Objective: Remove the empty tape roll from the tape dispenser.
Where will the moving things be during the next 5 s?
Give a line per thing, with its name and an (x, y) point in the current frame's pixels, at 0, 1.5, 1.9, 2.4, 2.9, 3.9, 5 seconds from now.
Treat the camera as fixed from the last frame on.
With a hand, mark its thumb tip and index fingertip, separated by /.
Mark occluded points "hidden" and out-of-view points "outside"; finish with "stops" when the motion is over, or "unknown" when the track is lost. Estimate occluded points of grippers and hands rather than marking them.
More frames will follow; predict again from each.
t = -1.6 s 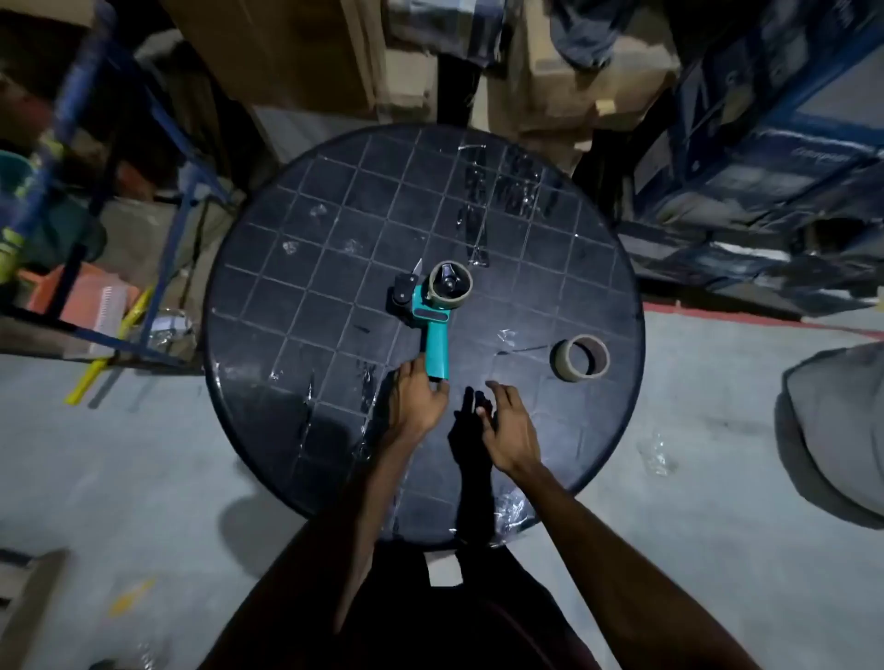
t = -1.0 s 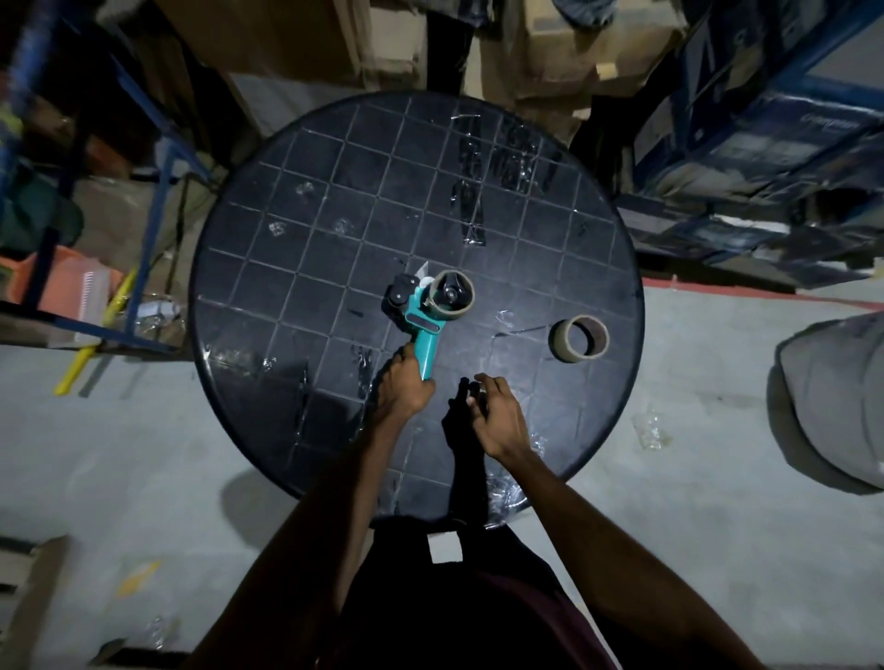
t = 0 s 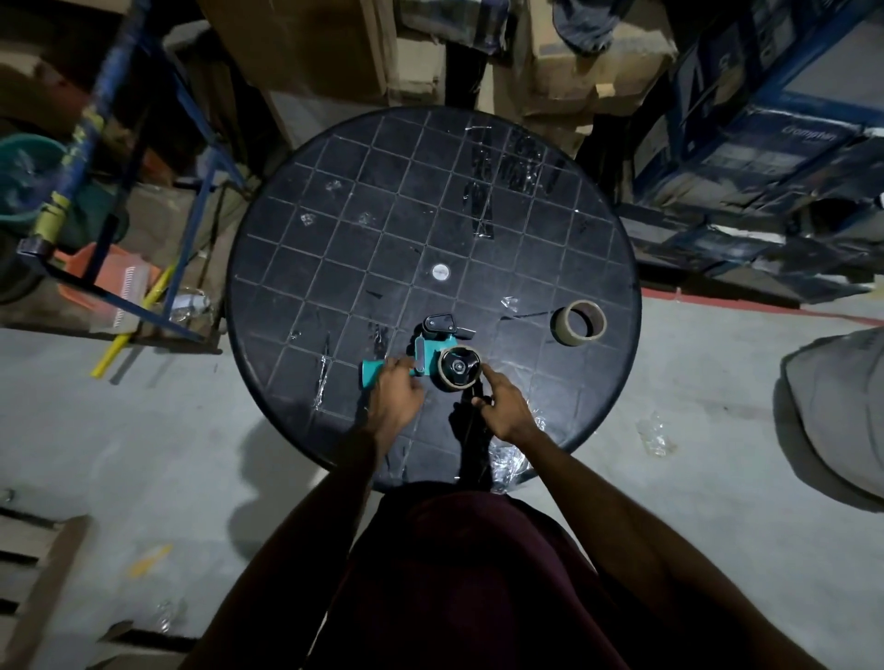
left hand: (411, 385)/(414, 364) (449, 357)/(447, 355) (449, 356)/(444, 352) (451, 368)/(445, 362) (450, 362)/(449, 358) (448, 365)/(444, 359) (450, 374)/(447, 369)
right hand: (475, 400)/(484, 363) (470, 365)/(485, 364) (471, 364)/(482, 364) (472, 362)/(472, 352) (471, 363)/(478, 363) (466, 368)/(474, 360) (469, 370)/(467, 361)

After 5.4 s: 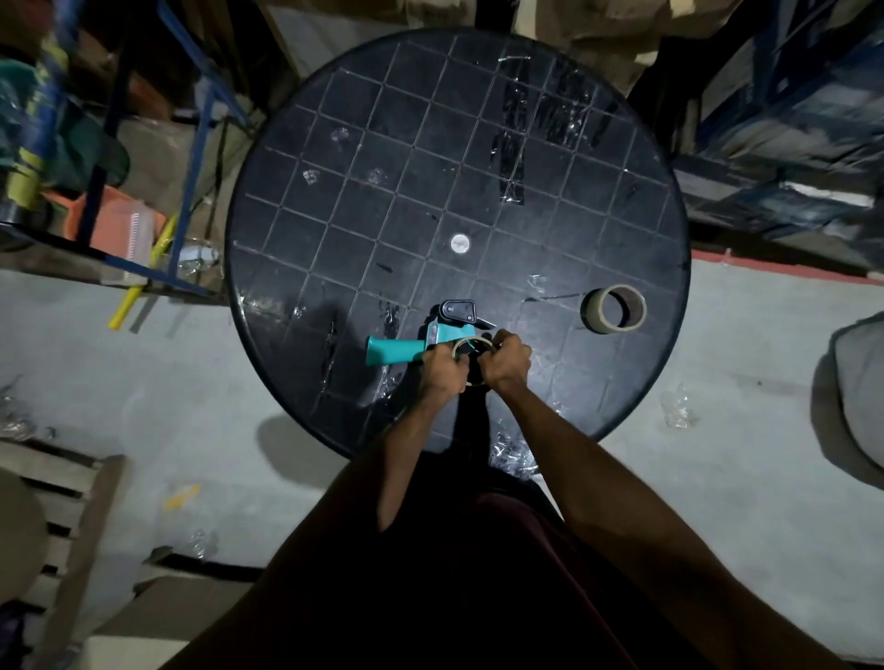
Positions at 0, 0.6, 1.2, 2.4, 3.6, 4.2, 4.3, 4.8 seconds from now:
empty cardboard tape roll: (474, 359) (474, 361) (473, 357) (469, 356) (403, 263) (291, 295) (283, 301) (284, 310)
left hand: (462, 357)/(456, 359) (465, 364)/(460, 350) (461, 358)/(458, 353) (453, 367)/(454, 361) (397, 310)/(385, 254) (295, 341)/(257, 286) (283, 342)/(249, 291) (268, 349)/(239, 304)
right hand: (493, 355)/(491, 344) (481, 358)/(496, 358) (487, 355)/(494, 352) (476, 354)/(489, 343) (398, 323)/(412, 245) (298, 315)/(292, 285) (292, 314)/(282, 293) (313, 319)/(301, 300)

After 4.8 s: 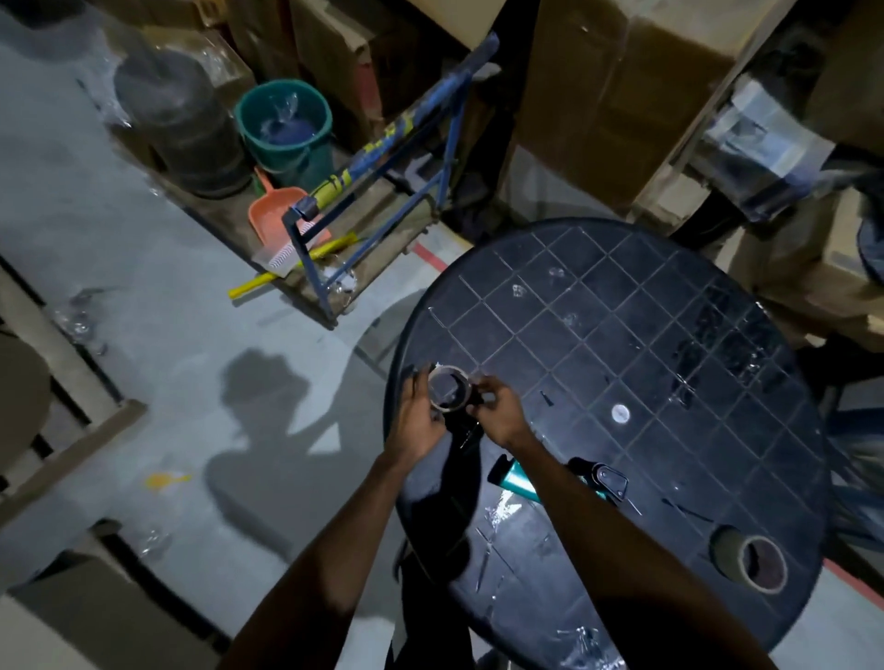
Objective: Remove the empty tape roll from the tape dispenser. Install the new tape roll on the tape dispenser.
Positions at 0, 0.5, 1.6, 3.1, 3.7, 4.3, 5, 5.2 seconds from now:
teal tape dispenser: (564, 483) (564, 483) (564, 483) (568, 495) (598, 482) (605, 481) stops
tan tape roll: (751, 560) (751, 560) (756, 562) (641, 550) (654, 558) (679, 525) (655, 508) (655, 507)
left hand: (430, 421)/(427, 369) (518, 481)/(532, 447) (742, 584)/(764, 532) (565, 527)/(582, 470) (612, 532)/(590, 482) (662, 558)/(674, 500) (634, 534)/(649, 482) (635, 531)/(649, 480)
right hand: (480, 416)/(476, 393) (574, 478)/(570, 446) (762, 611)/(793, 576) (636, 592)/(674, 540) (645, 599)/(684, 548) (681, 572)/(718, 515) (687, 542)/(686, 511) (688, 546)/(688, 515)

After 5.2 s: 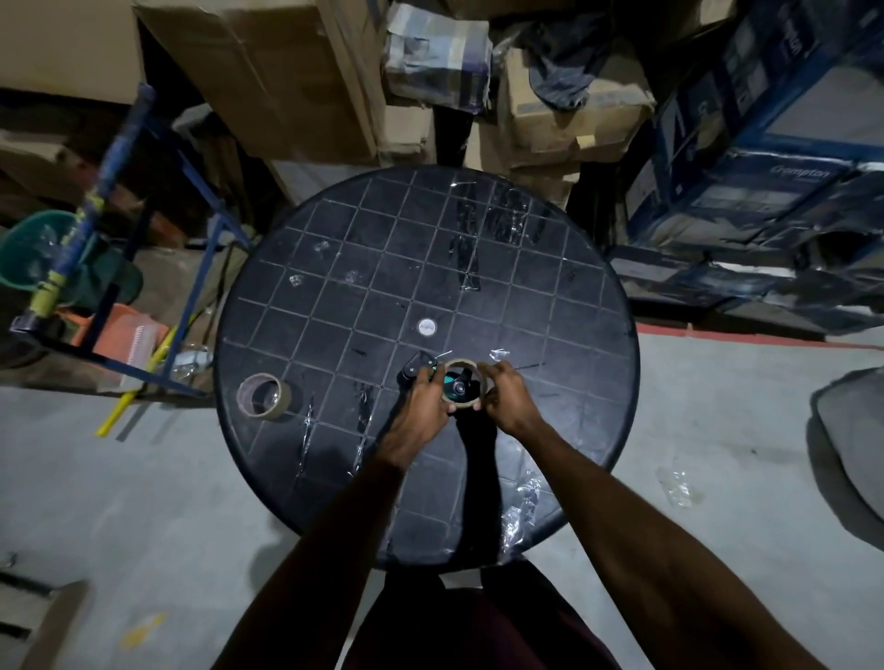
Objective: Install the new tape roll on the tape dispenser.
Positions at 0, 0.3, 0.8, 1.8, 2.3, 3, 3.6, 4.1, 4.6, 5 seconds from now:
left hand: (451, 411)/(445, 366) (449, 407)/(443, 363) (451, 401)/(448, 361) (443, 412)/(449, 366) (437, 406)/(456, 359) (449, 412)/(449, 363) (447, 409)/(453, 363) (433, 425)/(429, 388) (424, 424)/(413, 379) (427, 406)/(431, 350)
right hand: (491, 396)/(485, 373) (485, 396)/(482, 370) (485, 396)/(477, 373) (492, 402)/(486, 385) (483, 420)/(489, 380) (484, 408)/(483, 371) (486, 401)/(483, 389) (467, 415)/(470, 365) (464, 405)/(465, 369) (449, 411)/(452, 367)

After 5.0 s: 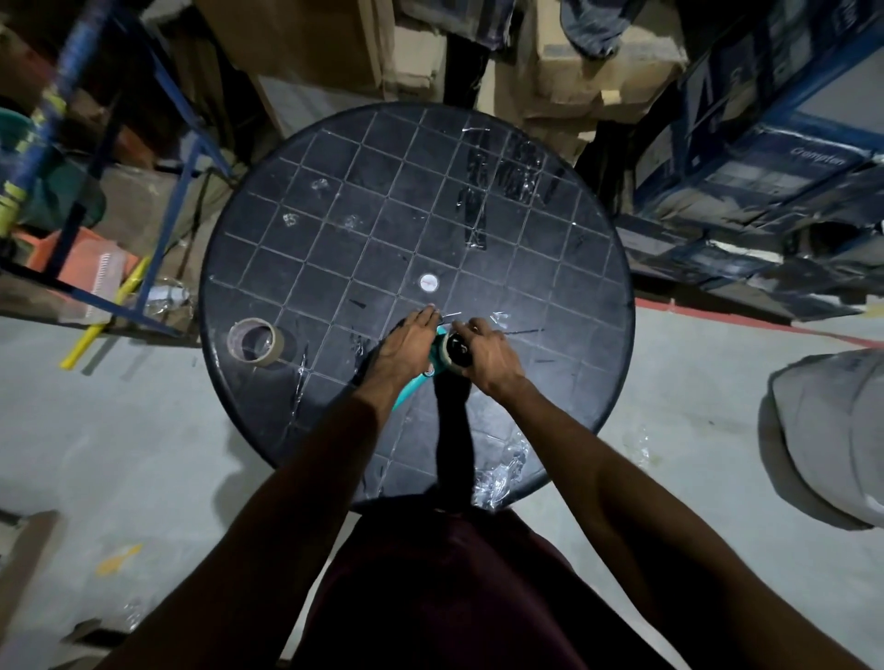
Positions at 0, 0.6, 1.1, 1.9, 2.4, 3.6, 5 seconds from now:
right hand: (452, 371)/(457, 327) (455, 368)/(462, 331) (452, 376)/(458, 325) (455, 378)/(466, 319) (472, 384)/(460, 322) (455, 377)/(466, 322) (466, 379)/(458, 322)

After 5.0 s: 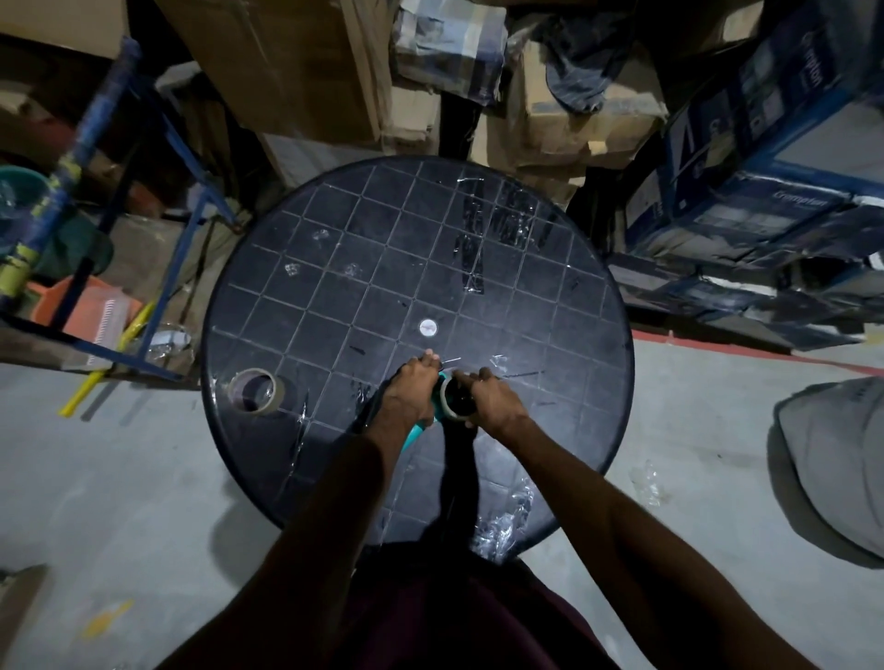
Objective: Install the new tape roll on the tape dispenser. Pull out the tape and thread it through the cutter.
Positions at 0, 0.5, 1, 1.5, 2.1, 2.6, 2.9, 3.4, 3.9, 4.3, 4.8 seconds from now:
teal tape dispenser: (432, 398) (430, 397) (431, 395) (433, 395) (433, 398) (432, 396) (435, 397) (423, 404) (440, 417) (456, 418) (460, 396)
tan tape roll: (460, 395) (459, 393) (464, 396) (464, 395) (463, 394) (460, 395) (462, 396) (457, 398) (470, 399) (479, 398) (480, 366)
left hand: (430, 426)/(435, 355) (431, 427)/(436, 354) (450, 420)/(434, 354) (445, 408)/(433, 377) (440, 405)/(434, 364) (432, 391)/(429, 362) (429, 383)/(429, 358) (417, 417)/(410, 399) (420, 441)/(429, 442) (432, 447)/(452, 443) (466, 401)/(443, 352)
right hand: (467, 427)/(458, 369) (458, 422)/(469, 369) (474, 405)/(489, 401) (479, 410)/(488, 410) (463, 420)/(469, 373) (460, 425)/(465, 373) (460, 426)/(466, 371) (465, 430)/(473, 384) (454, 448)/(461, 422) (451, 437)/(464, 409) (474, 443)/(486, 387)

